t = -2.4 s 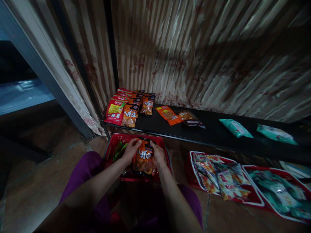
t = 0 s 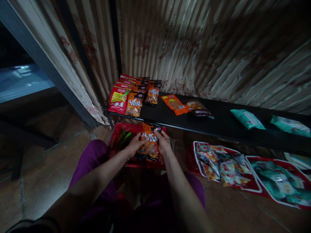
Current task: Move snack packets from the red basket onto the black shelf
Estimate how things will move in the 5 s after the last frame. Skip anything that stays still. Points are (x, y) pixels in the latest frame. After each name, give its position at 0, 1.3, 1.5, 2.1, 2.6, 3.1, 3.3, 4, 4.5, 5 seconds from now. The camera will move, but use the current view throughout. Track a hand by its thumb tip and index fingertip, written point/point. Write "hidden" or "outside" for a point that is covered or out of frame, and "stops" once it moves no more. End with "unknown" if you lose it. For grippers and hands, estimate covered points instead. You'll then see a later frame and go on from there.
orange and black snack packet: (150, 140) (144, 139) (144, 140) (144, 138) (143, 137) (145, 137) (145, 138) (148, 140) (151, 138) (154, 137)
left hand: (150, 139)/(148, 134) (144, 139)/(141, 139) (143, 138)/(141, 139) (141, 137)/(141, 139) (142, 136)/(140, 137) unknown
right hand: (155, 130)/(156, 129) (150, 143)/(153, 137) (149, 151)/(150, 145) (148, 152)/(149, 145) (149, 150)/(150, 145) (150, 151)/(152, 146) (151, 149)/(152, 143) (153, 139)/(154, 138) (154, 138)/(155, 137) (156, 138)/(157, 136)

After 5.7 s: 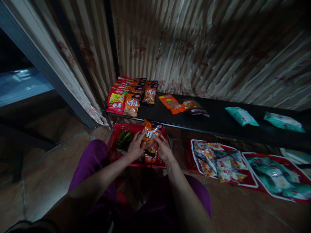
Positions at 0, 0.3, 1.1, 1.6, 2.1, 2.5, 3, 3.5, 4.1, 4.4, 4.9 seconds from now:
orange and black snack packet: (151, 135) (150, 136) (145, 141) (147, 144) (147, 144) (147, 144) (147, 144) (143, 140) (146, 134) (146, 134) (147, 129)
left hand: (144, 143)/(146, 131) (143, 143)/(145, 132) (146, 143)/(145, 137) (145, 147)/(146, 140) (145, 139)/(147, 137) (145, 132)/(145, 132) (143, 129)/(144, 134) (138, 122)/(138, 128) (143, 128)/(142, 128) (144, 130)/(143, 130) (144, 126)/(143, 126)
right hand: (153, 136)/(155, 134) (153, 136)/(154, 133) (159, 133)/(158, 133) (156, 132)/(158, 132) (155, 132)/(158, 132) (155, 131)/(157, 131) (156, 131)/(158, 131) (148, 138)/(148, 133) (149, 137)/(149, 132) (149, 135)/(149, 131) (151, 134)/(154, 127)

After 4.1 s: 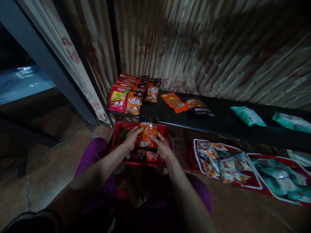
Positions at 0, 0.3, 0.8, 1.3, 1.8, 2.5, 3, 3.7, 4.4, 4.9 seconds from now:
orange and black snack packet: (148, 133) (149, 133) (149, 128) (150, 125) (152, 123) (157, 123) (162, 123) (161, 122) (157, 98) (154, 97)
left hand: (145, 127)/(144, 127) (147, 129)/(145, 129) (147, 125)/(146, 125) (147, 123)/(147, 122) (151, 121)/(151, 121) (153, 121)/(153, 119) (156, 126)/(155, 122) (157, 129)/(156, 126) (153, 108)/(149, 100) (152, 106)/(148, 99)
right hand: (151, 136)/(151, 131) (152, 135)/(151, 130) (154, 133)/(156, 126) (156, 133)/(158, 127) (159, 132)/(158, 127) (153, 136)/(162, 124) (164, 134)/(166, 127) (164, 132)/(165, 127) (159, 107)/(162, 104) (157, 104)/(158, 101)

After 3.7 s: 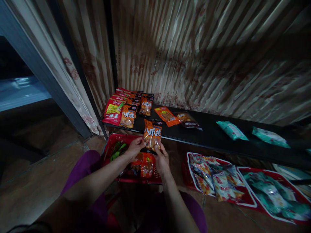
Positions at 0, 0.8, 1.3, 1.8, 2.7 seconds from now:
orange and black snack packet: (153, 135) (150, 112) (147, 111) stops
left hand: (149, 143)/(148, 140) (145, 122)/(142, 114) (145, 120)/(141, 112) (145, 121)/(141, 112) (147, 112)/(141, 107)
right hand: (156, 146)/(157, 140) (151, 121)/(154, 118) (149, 118)/(150, 115) (151, 116)/(154, 114) (151, 107)/(151, 107)

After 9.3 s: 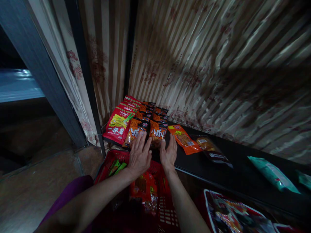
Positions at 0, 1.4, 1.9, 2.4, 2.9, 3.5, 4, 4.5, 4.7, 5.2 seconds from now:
left hand: (150, 151)/(152, 138) (140, 144)/(135, 131) (141, 142)/(136, 130) (141, 142)/(136, 130) (142, 141)/(137, 129) (142, 141)/(137, 128) (142, 141)/(137, 127) (142, 140)/(137, 128) (141, 140)/(137, 128) (143, 141)/(144, 131)
right hand: (165, 141)/(171, 134) (150, 139)/(160, 132) (151, 139)/(160, 132) (151, 138)/(160, 132) (150, 138)/(159, 132) (149, 139)/(160, 133) (151, 136)/(164, 133) (154, 136)/(162, 140) (154, 137)/(164, 139) (156, 137)/(166, 134)

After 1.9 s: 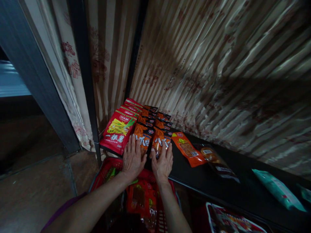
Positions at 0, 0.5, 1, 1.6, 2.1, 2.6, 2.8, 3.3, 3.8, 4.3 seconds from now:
left hand: (143, 153)/(138, 139) (143, 153)/(138, 138) (144, 152)/(139, 137) (144, 152)/(139, 137) (144, 151)/(139, 136) (144, 151)/(139, 137) (144, 151)/(139, 137) (145, 153)/(147, 141) (147, 155)/(148, 142) (148, 157)/(151, 144)
right hand: (154, 150)/(164, 142) (154, 149)/(164, 141) (154, 149)/(163, 142) (152, 149)/(164, 143) (155, 146)/(168, 143) (158, 147)/(166, 151) (158, 147)/(168, 149) (160, 148)/(170, 144) (159, 147)/(172, 142) (158, 148)/(169, 142)

